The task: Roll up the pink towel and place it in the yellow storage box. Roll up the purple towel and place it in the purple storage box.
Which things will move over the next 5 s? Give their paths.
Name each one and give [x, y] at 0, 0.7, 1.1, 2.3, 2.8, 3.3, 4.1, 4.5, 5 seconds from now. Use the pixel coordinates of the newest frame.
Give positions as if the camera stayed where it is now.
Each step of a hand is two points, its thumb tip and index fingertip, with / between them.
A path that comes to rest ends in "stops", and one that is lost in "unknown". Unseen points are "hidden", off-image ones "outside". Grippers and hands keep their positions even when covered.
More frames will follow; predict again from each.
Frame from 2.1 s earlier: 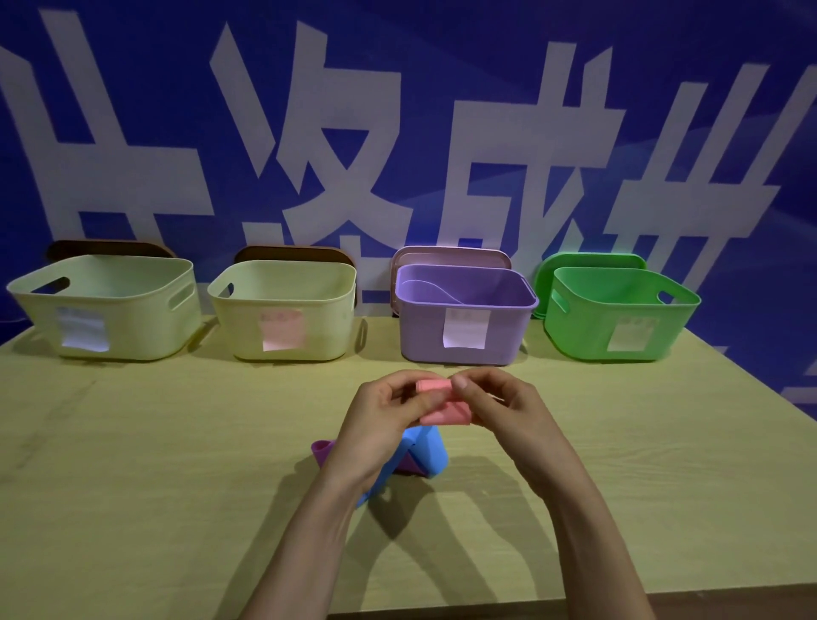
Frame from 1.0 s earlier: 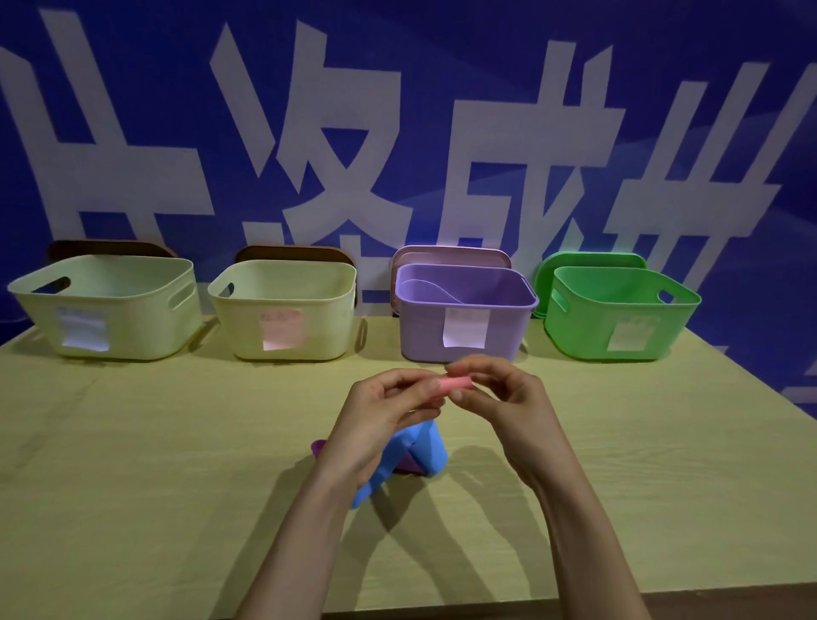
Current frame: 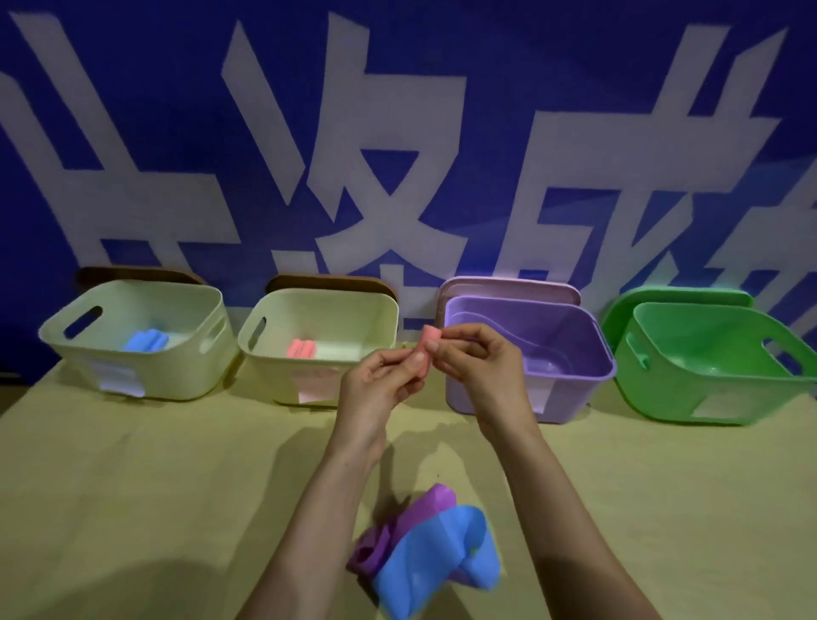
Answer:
pink towel: [425, 343] [317, 291] [314, 345] [319, 352] [311, 348] [311, 348] hidden hidden hidden
purple towel: [406, 522] [406, 522] [406, 522] [406, 522] [406, 522] [406, 522] [418, 518] [452, 517] [465, 508]
blue towel: [434, 555] [434, 555] [434, 555] [434, 555] [434, 555] [434, 555] [478, 507] [496, 401] [555, 402]
left hand: [421, 359]/[419, 352] [310, 282]/[309, 285] [290, 325]/[297, 327] [296, 330]/[305, 333] [361, 282]/[368, 266] [432, 455]/[438, 442] [417, 467]/[419, 473] [435, 417]/[446, 449] [452, 448]/[457, 438]
right hand: [428, 342]/[439, 334] [312, 275]/[311, 273] [311, 336]/[314, 333] [322, 341]/[324, 340] [408, 267]/[403, 261] [478, 440]/[475, 434] [503, 469]/[494, 470] [536, 346]/[514, 351] [562, 360]/[541, 342]

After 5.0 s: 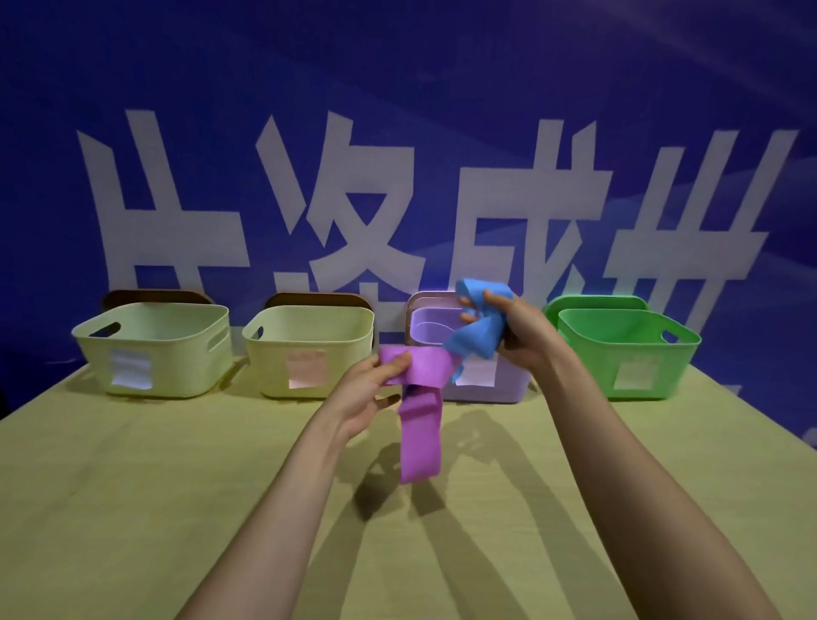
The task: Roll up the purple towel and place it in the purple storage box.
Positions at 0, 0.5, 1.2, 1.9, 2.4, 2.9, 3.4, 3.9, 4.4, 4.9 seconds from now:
purple towel: [421, 399] [470, 375] [458, 356] [438, 344] [415, 340] [419, 360] [430, 384] [414, 406] [392, 384] [414, 373]
blue towel: [480, 322] [398, 400] [405, 418] [391, 396] [411, 364] [426, 392] [428, 361] [445, 365] [456, 404] [449, 410]
left hand: [411, 357]/[414, 355] [415, 313]/[421, 327] [448, 334]/[436, 320] [399, 306]/[421, 312] [367, 319]/[367, 317] [398, 338]/[399, 347] [401, 353]/[404, 364] [357, 382]/[373, 375] [394, 320]/[391, 317] [400, 335]/[400, 314]
right hand: [481, 294]/[470, 290] [435, 331]/[438, 338] [448, 282]/[441, 314] [453, 314]/[447, 323] [482, 317]/[475, 314] [484, 321]/[476, 320] [478, 326]/[475, 325] [494, 337]/[500, 344] [479, 353]/[469, 354] [466, 368]/[461, 360]

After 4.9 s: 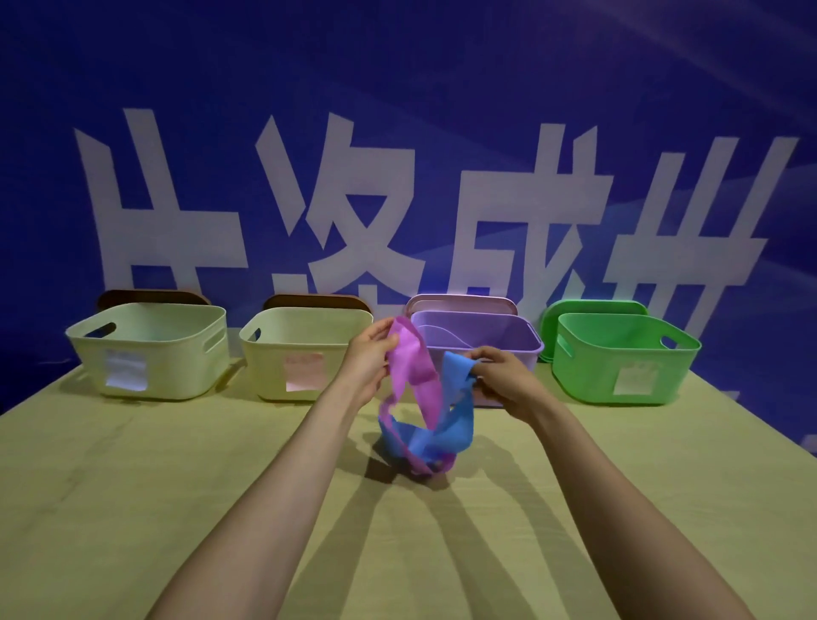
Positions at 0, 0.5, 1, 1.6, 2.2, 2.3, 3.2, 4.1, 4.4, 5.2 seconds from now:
purple towel: [414, 377] [402, 376] [408, 360] [385, 390] [416, 397] [411, 397] [435, 379] [440, 386] [445, 395] [463, 402]
blue towel: [449, 415] [437, 381] [418, 392] [440, 389] [418, 452] stops
left hand: [399, 339]/[400, 317] [397, 309]/[403, 287] [408, 308]/[419, 295] [394, 324]/[394, 343] [389, 349]/[397, 334] [395, 353]/[401, 335] [438, 296]/[437, 278] [447, 307]/[447, 286] [460, 337]/[470, 335] [467, 400]/[474, 396]
right hand: [466, 372]/[461, 365] [458, 350]/[458, 342] [443, 376]/[451, 341] [446, 356]/[468, 348] [469, 307]/[468, 287] [483, 284]/[467, 279] [456, 294]/[458, 288] [461, 294]/[458, 289] [445, 294]/[446, 292] [469, 299]/[468, 292]

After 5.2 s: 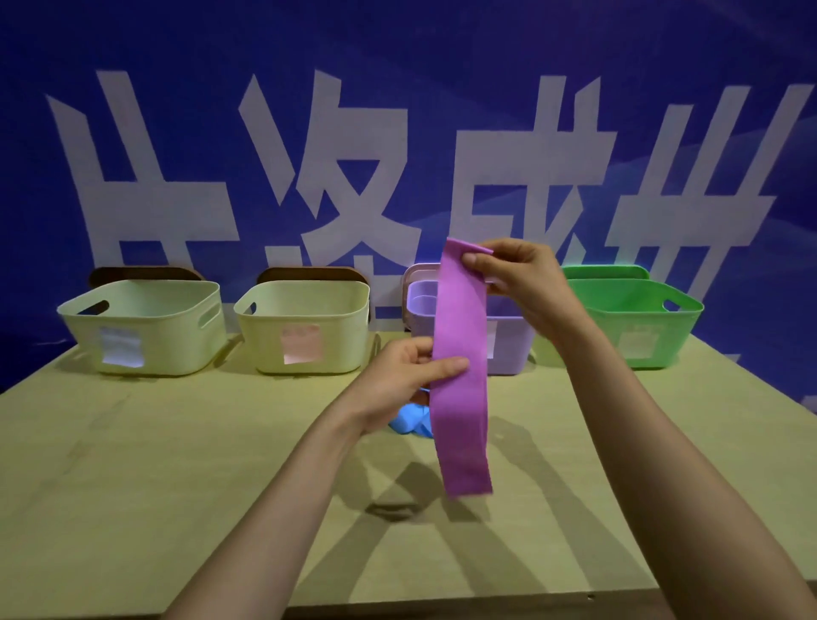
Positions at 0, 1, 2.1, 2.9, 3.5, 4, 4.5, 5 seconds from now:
purple towel: [461, 364] [435, 498] [434, 506] stops
left hand: [464, 363]/[471, 358] [433, 390]/[436, 384] [441, 394]/[444, 388] [438, 412]/[444, 400] [435, 403]/[440, 396] [443, 411]/[443, 397] [452, 419]/[457, 406] [444, 420]/[442, 398]
right hand: [465, 259]/[464, 252] [441, 390]/[440, 380] [452, 389]/[439, 388] [448, 411]/[445, 397] [458, 393]/[448, 386] [455, 406]/[449, 399] [458, 424]/[460, 402] [456, 406]/[446, 409]

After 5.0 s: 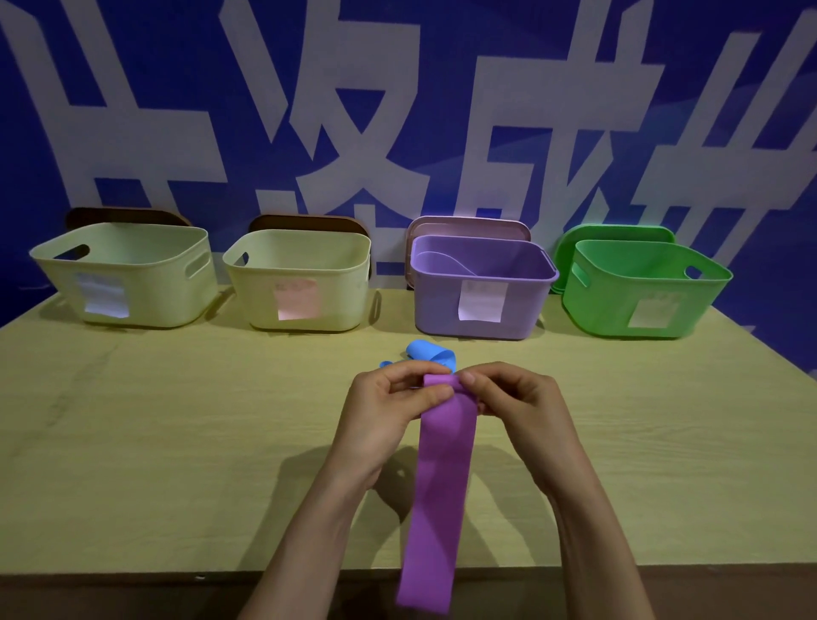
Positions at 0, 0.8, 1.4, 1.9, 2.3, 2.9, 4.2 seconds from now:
purple towel: [439, 486] [436, 463] [446, 438] [444, 427] [445, 432] [458, 424] [455, 423]
left hand: [450, 391]/[449, 368] [443, 377]/[448, 371] [447, 387]/[445, 358] [449, 390]/[446, 370] [442, 363]/[451, 359] [459, 393]/[461, 379] [452, 403]/[451, 390]
right hand: [463, 377]/[452, 380] [457, 397]/[457, 374] [468, 369]/[451, 367] [464, 385]/[457, 358] [459, 388]/[458, 353] [481, 360]/[476, 354] [464, 376]/[460, 366]

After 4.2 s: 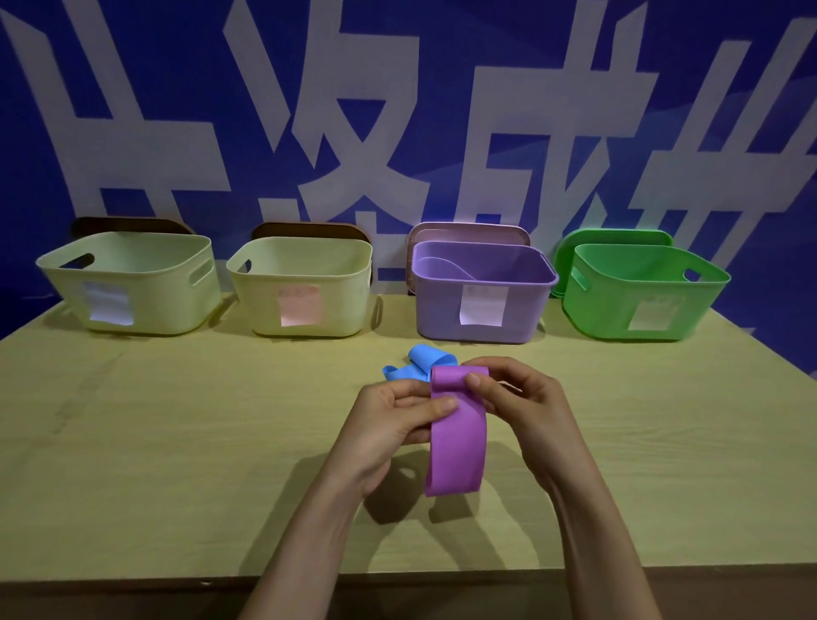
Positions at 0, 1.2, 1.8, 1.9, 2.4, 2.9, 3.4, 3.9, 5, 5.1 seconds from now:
purple towel: [458, 426] [453, 416] [451, 412] [450, 406] [452, 399] [456, 396] [449, 381] [437, 337] [479, 226] [485, 241]
left hand: [455, 405]/[454, 393] [449, 404]/[445, 390] [450, 391]/[445, 373] [448, 384]/[445, 370] [451, 403]/[450, 385] [453, 389]/[453, 375] [447, 386]/[449, 372] [442, 350]/[433, 337] [472, 246]/[473, 234] [469, 263]/[473, 256]
right hand: [467, 378]/[463, 369] [462, 392]/[460, 366] [460, 372]/[448, 389] [462, 371]/[451, 381] [459, 394]/[459, 370] [468, 371]/[459, 392] [457, 383]/[453, 357] [442, 341]/[442, 328] [481, 227]/[484, 218] [484, 244]/[489, 236]

